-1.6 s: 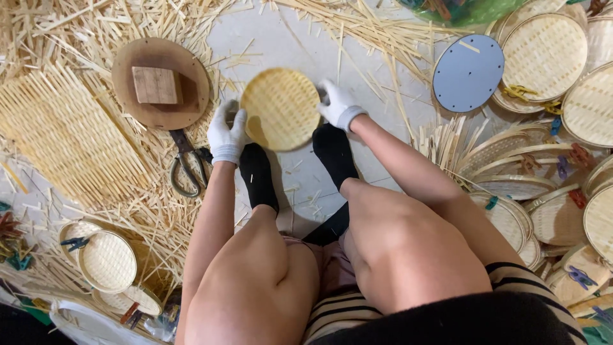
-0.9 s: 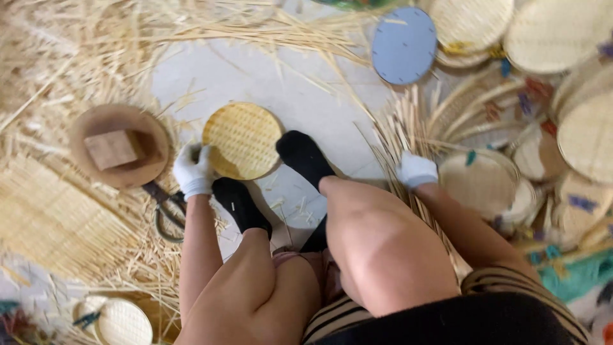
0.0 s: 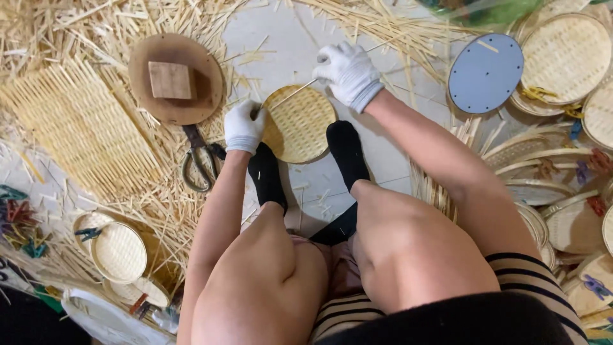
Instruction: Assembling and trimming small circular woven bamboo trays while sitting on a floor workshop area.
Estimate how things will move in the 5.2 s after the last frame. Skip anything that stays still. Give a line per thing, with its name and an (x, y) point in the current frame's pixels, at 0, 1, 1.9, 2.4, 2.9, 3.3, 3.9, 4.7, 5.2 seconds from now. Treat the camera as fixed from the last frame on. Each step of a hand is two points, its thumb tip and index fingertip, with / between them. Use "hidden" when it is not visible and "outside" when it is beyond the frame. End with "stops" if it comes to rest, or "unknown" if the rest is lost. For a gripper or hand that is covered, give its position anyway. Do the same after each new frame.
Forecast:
round woven bamboo tray: (298, 124) (299, 125) (302, 124) (301, 126) (299, 124) (296, 127) (315, 95) (299, 116) (299, 116)
thin bamboo rim strip: (290, 94) (286, 91) (294, 86) (322, 95) (328, 104) (288, 89) (281, 82) (283, 81) (287, 79)
yellow clothespin: hidden hidden hidden hidden hidden (295, 90) (305, 117) (319, 155) (319, 155)
left hand: (265, 109)/(261, 109) (270, 111)/(266, 104) (271, 103)/(271, 94) (274, 99)/(274, 96) (274, 96)/(273, 93) (272, 99)/(270, 95) (263, 99)/(263, 104) (268, 123)/(261, 121) (272, 91)/(271, 82)
right hand: (326, 78)/(318, 76) (305, 80)/(307, 78) (306, 90)/(308, 84) (332, 38)/(332, 24) unknown

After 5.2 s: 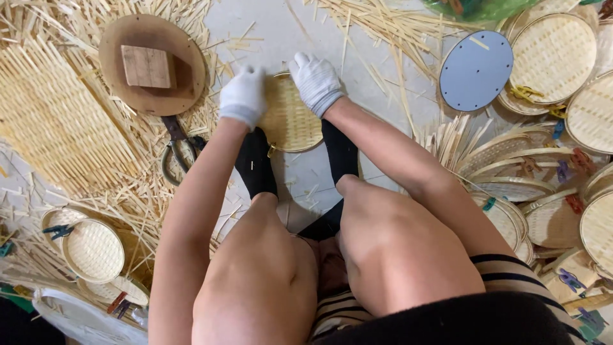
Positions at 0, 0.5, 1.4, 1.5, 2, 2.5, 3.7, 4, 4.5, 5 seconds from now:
round woven bamboo tray: (290, 112) (289, 113) (288, 117) (288, 117) (286, 95) (290, 117) (290, 126) stops
thin bamboo rim strip: (279, 74) (276, 74) (280, 79) (281, 78) (273, 54) (274, 80) (272, 92) (274, 92) (284, 89) (273, 95)
yellow clothespin: (271, 150) (271, 150) (271, 150) (271, 150) (271, 150) (271, 150) (271, 150) (271, 150) (271, 150) (283, 91)
left hand: (262, 86)/(262, 77) (254, 108)/(246, 109) (265, 86)/(260, 89) (267, 89)/(266, 85) (252, 91)/(247, 77) (260, 122)/(252, 85) (258, 110)/(253, 104) (264, 98)/(257, 103) stops
right hand: (299, 74)/(297, 68) (296, 71)/(303, 50) (300, 82)/(301, 77) (300, 83)/(302, 76) (294, 53)/(304, 49) (299, 80)/(295, 72) (289, 91)/(292, 87) (290, 87)/(291, 88) (298, 106)/(304, 85) (277, 99)/(283, 80)

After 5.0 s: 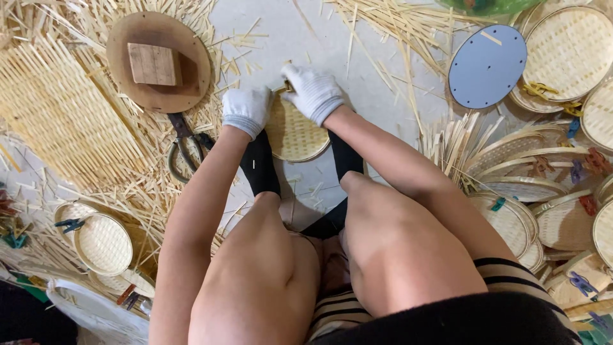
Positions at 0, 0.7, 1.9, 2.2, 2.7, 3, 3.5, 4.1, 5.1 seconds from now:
round woven bamboo tray: (297, 124) (291, 103) (290, 114) (279, 124) (280, 104) (293, 128) (295, 126) (310, 113) (348, 79)
yellow clothespin: (287, 86) (310, 65) (262, 194) stops
left hand: (272, 95)/(263, 99) (260, 83)/(257, 69) (242, 110)/(242, 90) (236, 128)/(236, 100) (226, 131)/(213, 94) (236, 136)/(234, 114) (248, 148)/(250, 121) (273, 145)/(280, 130) (251, 115)/(236, 79)
right hand: (282, 95)/(288, 75) (308, 73)/(305, 68) (310, 75)/(302, 72) (307, 91)/(298, 74) (335, 57)/(328, 53) (320, 73)/(310, 59) (322, 85)/(315, 78) (358, 119)/(342, 99) (403, 83)/(396, 73)

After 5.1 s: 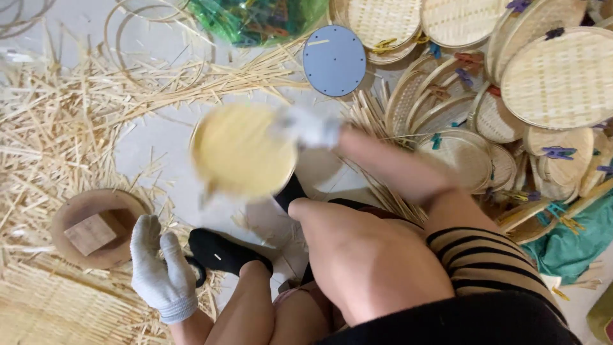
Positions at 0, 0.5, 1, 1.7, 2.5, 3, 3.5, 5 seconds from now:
square woven bamboo mat: (62, 311) (62, 311) outside (67, 234) (214, 197) (208, 198) (208, 195) (190, 197)
wooden disc with block handle: (99, 230) (99, 230) (99, 230) (99, 230) (170, 217) (199, 207) (199, 205) hidden
left hand: (166, 235)/(142, 219) (113, 263)/(85, 259) (102, 294)/(53, 334) (152, 269)/(115, 263) (188, 221)/(149, 207) (220, 214)/(191, 192) (220, 211)/(192, 189) (212, 216)/(197, 199)
right hand: (281, 127)/(276, 122) outside unknown

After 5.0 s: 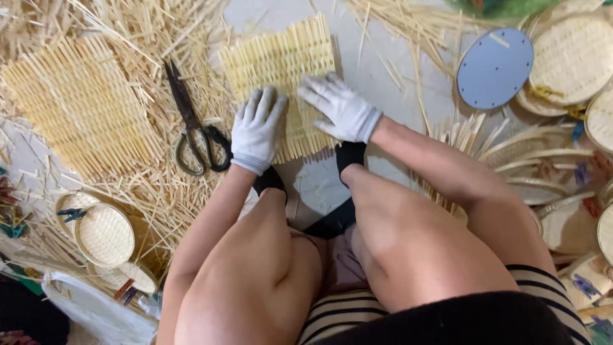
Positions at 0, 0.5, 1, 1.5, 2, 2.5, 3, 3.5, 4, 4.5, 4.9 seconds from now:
left hand: (282, 123)/(282, 97) (303, 143)/(297, 102) (303, 142)/(296, 105) (304, 142)/(295, 103) (282, 122)/(288, 96) (271, 111)/(237, 97) (268, 110)/(235, 101) (267, 109)/(235, 104) (268, 110)/(230, 91) (267, 111)/(234, 94) (264, 109)/(248, 97)
right hand: (321, 123)/(301, 95) (309, 138)/(303, 94) (275, 94)/(275, 59) (261, 85)/(259, 54) (314, 93)/(331, 76) stops

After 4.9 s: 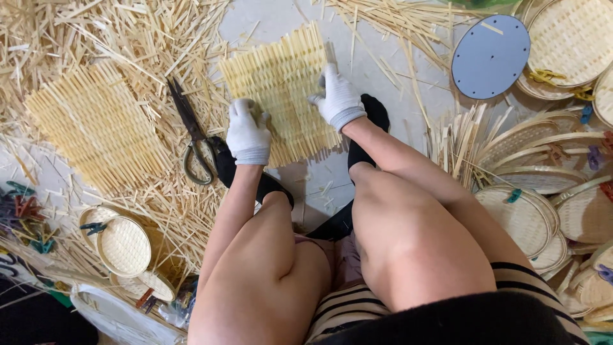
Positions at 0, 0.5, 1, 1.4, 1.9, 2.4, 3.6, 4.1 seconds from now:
left hand: (265, 115)/(249, 105) (268, 110)/(238, 106) (263, 106)/(245, 93) (270, 111)/(269, 82) (266, 92)/(264, 78) (234, 123)/(215, 91) (244, 104)/(230, 84) (247, 108)/(237, 86)
right hand: (310, 98)/(325, 78) (309, 97)/(328, 81) (308, 95)/(328, 80) (330, 47)/(336, 30) outside (322, 93)/(325, 67) (317, 72)/(316, 58) (321, 78)/(319, 67)

